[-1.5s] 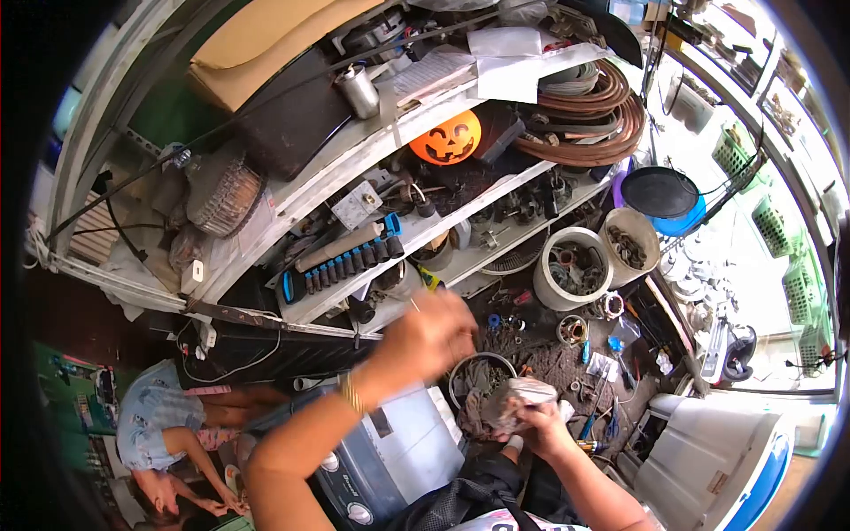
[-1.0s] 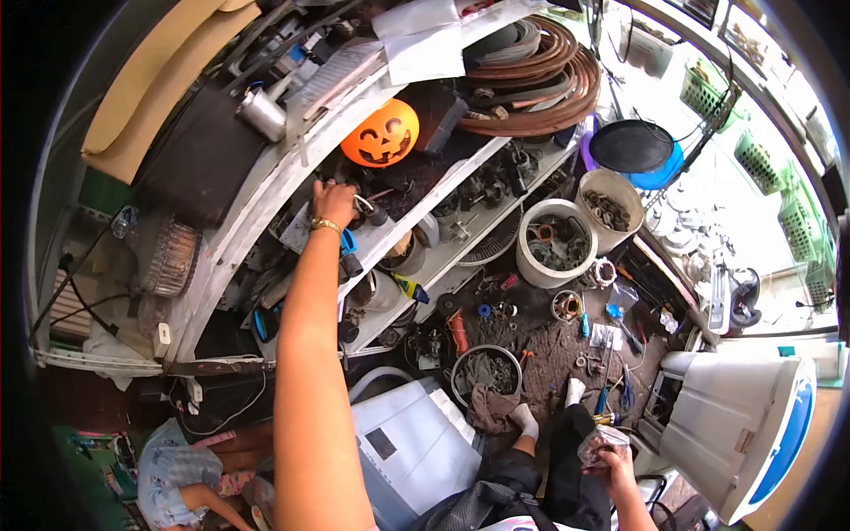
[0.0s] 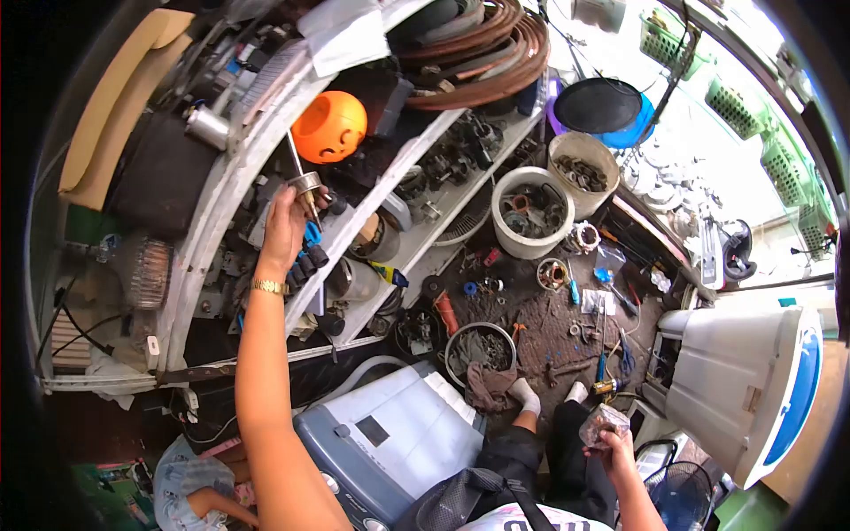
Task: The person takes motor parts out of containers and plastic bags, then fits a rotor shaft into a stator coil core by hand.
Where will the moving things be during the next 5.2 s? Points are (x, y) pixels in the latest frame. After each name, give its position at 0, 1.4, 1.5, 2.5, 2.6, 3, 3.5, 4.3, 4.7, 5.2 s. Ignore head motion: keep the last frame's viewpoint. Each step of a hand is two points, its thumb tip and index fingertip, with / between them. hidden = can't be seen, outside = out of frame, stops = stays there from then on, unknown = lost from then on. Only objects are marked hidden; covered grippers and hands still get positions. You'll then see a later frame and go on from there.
metal rotor with shaft: (305, 183) (547, 329) (547, 330) (554, 331) stops
copper-wound stator core with yellow wires: (606, 425) (574, 327) (576, 329) (567, 347) (568, 348) (573, 355) (577, 358) (576, 356) (583, 352) (572, 349)
clear plastic bag: (602, 427) (571, 331) (572, 330) (562, 360) (561, 363) (561, 365) (573, 362) (584, 360) (589, 367) (650, 304)
left hand: (290, 186)/(313, 180) (553, 330)/(542, 327) (554, 332)/(543, 327) (561, 346)/(566, 341) (562, 349)/(569, 344) (567, 346)/(575, 347) (576, 346)/(585, 352) (567, 343)/(581, 347) (576, 341)/(585, 341) (564, 333)/(572, 336)
right hand: (604, 433)/(601, 420) (581, 325)/(576, 327) (584, 326)/(577, 329) (575, 366)/(576, 356) (580, 357)/(580, 354) (585, 346)/(585, 349) (590, 343)/(588, 347) (601, 346)/(598, 346) (611, 356)/(605, 354) (610, 333)/(613, 324)

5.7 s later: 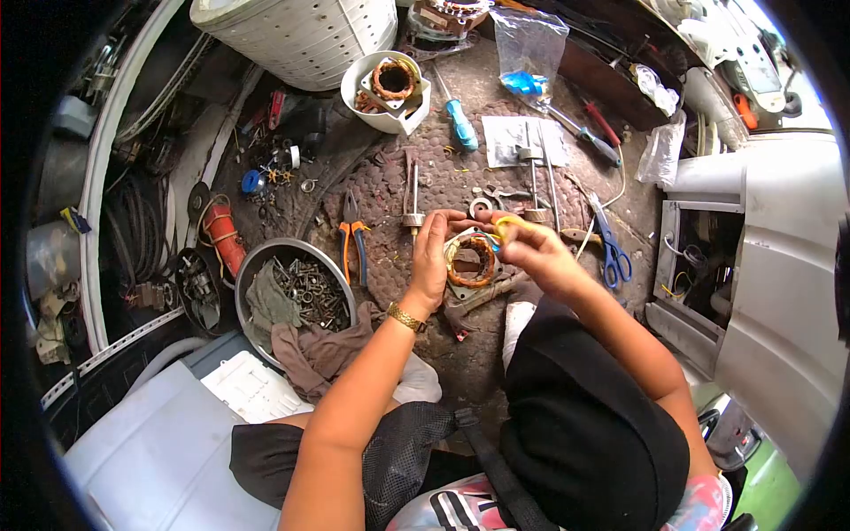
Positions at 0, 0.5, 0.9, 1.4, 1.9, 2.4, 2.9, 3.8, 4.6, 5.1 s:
metal rotor with shaft: (413, 219) (413, 219) (413, 219) (415, 205) (519, 246) (426, 299) (415, 292) (424, 289) stops
copper-wound stator core with yellow wires: (471, 262) (475, 263) (411, 293) (342, 285) (398, 275) (424, 281) stops
left hand: (436, 213)/(463, 218) (454, 243)/(472, 243) (421, 323)/(388, 287) (325, 299)/(331, 271) (353, 264)/(394, 254) (382, 271)/(422, 262) stops
right hand: (503, 250)/(491, 240) (486, 252)/(476, 236) (423, 223)/(402, 240) (407, 206)/(425, 198) (548, 249)/(557, 238) (450, 320)/(440, 303) (444, 304)/(426, 294) (449, 308)/(434, 294) stops

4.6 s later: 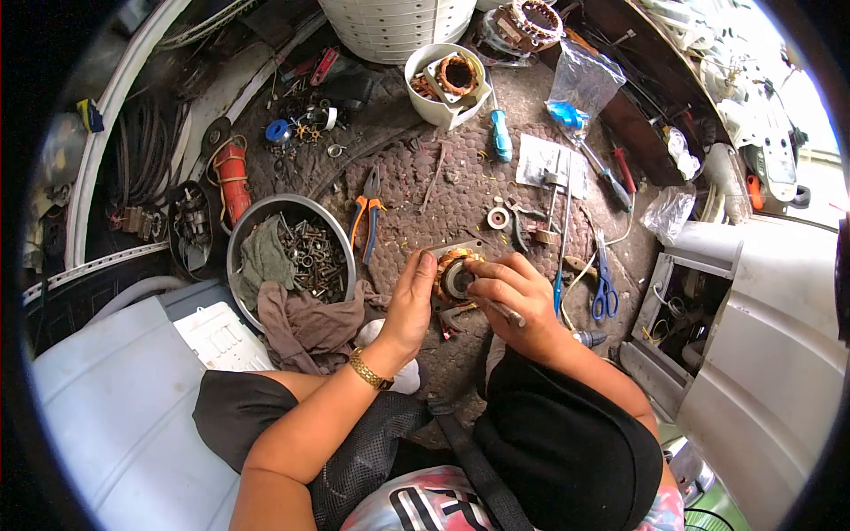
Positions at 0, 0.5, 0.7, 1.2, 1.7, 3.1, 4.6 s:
metal rotor with shaft: (461, 280) (460, 277) (457, 277) (526, 254) (507, 248) (517, 199) (542, 161)
copper-wound stator core with yellow wires: (456, 273) (455, 271) (453, 272) (418, 267) (407, 277) (406, 227) (416, 224)
left hand: (424, 254)/(452, 252) (422, 253)/(454, 250) (421, 254)/(450, 252) (389, 251)/(406, 250) (386, 259)/(407, 262) (382, 224)/(393, 220) (391, 230)/(401, 218)
right hand: (480, 301)/(473, 286) (476, 301)/(474, 285) (477, 298)/(472, 282) (547, 236)/(547, 232) (507, 230)/(503, 213) (514, 183)/(515, 187) (537, 179)/(541, 150)

